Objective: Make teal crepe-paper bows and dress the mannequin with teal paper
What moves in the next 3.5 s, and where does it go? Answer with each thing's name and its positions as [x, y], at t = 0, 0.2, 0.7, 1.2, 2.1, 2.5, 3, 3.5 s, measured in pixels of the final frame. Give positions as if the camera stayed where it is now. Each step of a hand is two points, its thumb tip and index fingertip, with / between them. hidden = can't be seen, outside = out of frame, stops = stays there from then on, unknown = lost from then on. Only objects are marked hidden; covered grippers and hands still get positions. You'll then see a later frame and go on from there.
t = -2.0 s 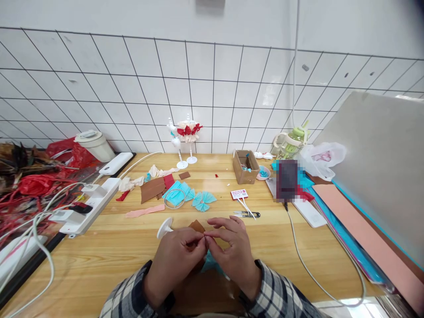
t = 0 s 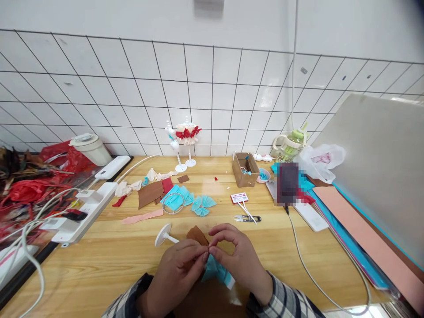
left hand: [207, 253]/[212, 258] [207, 251]/[212, 255] [199, 263]/[207, 251] [200, 269]/[202, 271] [207, 261]/[207, 263] [206, 260]/[207, 265] [207, 259]/[207, 265] [206, 259]/[207, 260]
right hand: [211, 247]/[211, 249] [215, 247]/[213, 249] [231, 243]/[222, 225] [219, 278]/[210, 265] [216, 266]/[208, 259] [220, 270]/[209, 261] stops

